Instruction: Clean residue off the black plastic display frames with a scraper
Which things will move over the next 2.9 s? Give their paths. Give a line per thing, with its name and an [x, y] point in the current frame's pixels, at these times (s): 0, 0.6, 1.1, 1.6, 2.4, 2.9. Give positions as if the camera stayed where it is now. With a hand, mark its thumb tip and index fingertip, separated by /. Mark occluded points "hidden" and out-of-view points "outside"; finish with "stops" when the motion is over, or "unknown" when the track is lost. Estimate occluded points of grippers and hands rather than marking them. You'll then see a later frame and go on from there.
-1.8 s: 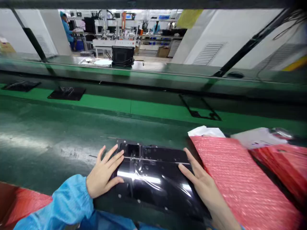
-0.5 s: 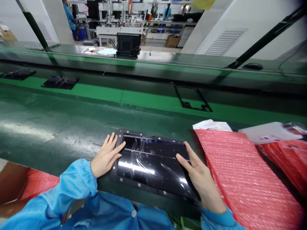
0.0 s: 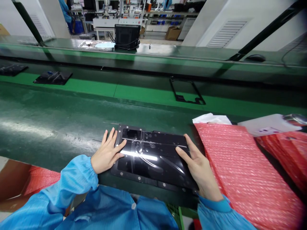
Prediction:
glossy black display panel: [154, 158] [150, 156] [151, 157] [148, 156] stops
left hand: [121, 153]/[128, 140] [124, 156]/[127, 141] [127, 143]/[130, 128] [125, 146]/[126, 130] [125, 163]/[127, 139] [129, 166]/[123, 141]
right hand: [177, 146]/[186, 133] [184, 147]/[182, 143] [187, 151]/[176, 138] [190, 157]/[181, 142] [183, 179]/[183, 157] [163, 139]/[151, 128]

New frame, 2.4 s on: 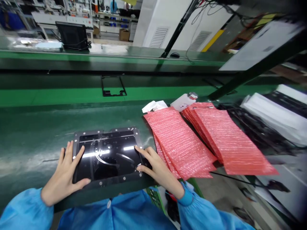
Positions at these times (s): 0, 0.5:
left hand: [87, 173]/[83, 148] [90, 175]/[78, 152]
right hand: [139, 165]/[136, 146] [117, 136]/[106, 129]

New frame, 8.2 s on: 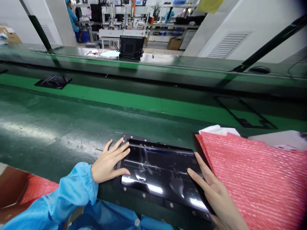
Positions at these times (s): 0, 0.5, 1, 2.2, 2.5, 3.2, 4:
glossy black display panel: [163, 174] [161, 173] [161, 173] [154, 170] [154, 171] [154, 169] [153, 171]
left hand: [128, 171]/[131, 148] [124, 161]/[131, 149] [127, 174]/[131, 150] [133, 160]/[133, 138] [127, 167]/[129, 144] [125, 176]/[128, 152] [131, 183]/[124, 152]
right hand: [189, 166]/[196, 153] [187, 168]/[197, 155] [188, 169]/[196, 156] [192, 163]/[180, 148] [201, 185]/[198, 163] [193, 198]/[202, 172] [165, 151]/[156, 141]

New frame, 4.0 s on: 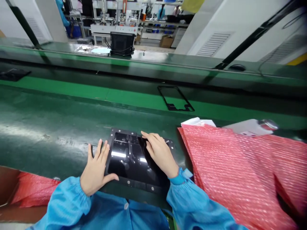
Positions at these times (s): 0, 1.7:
glossy black display panel: [137, 160] [115, 85]
left hand: [118, 172]/[110, 145] [114, 77]/[108, 73]
right hand: [149, 142]/[141, 133] outside

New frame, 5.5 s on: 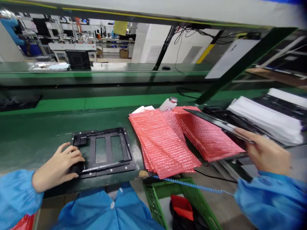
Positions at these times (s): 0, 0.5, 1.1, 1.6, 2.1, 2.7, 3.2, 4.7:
glossy black display panel: [218, 124] [170, 137] [103, 154] [103, 150] [104, 150] [102, 151] [103, 150] [99, 151]
left hand: [77, 170]/[85, 161] [79, 171]/[86, 160] [75, 162]/[77, 145] [80, 160]/[80, 143] [80, 160]/[80, 143] [73, 152]/[78, 141] [81, 165]/[81, 143] [75, 166]/[77, 146]

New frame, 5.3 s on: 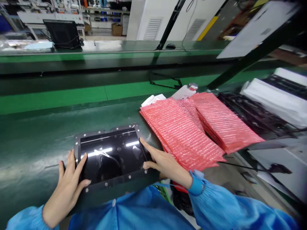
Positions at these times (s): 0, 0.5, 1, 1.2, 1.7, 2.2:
glossy black display panel: [112, 156] [107, 158] [107, 159] [111, 159] [95, 100] [69, 90]
left hand: [85, 176]/[85, 156] [98, 182]/[77, 159] [96, 179]/[77, 159] [85, 175]/[82, 160] [64, 104]/[66, 104] [63, 77]/[53, 73]
right hand: [144, 162]/[140, 139] [118, 140]/[107, 129] [115, 132]/[106, 126] [112, 134]/[104, 125] [171, 130]/[167, 107] [251, 167]/[244, 157]

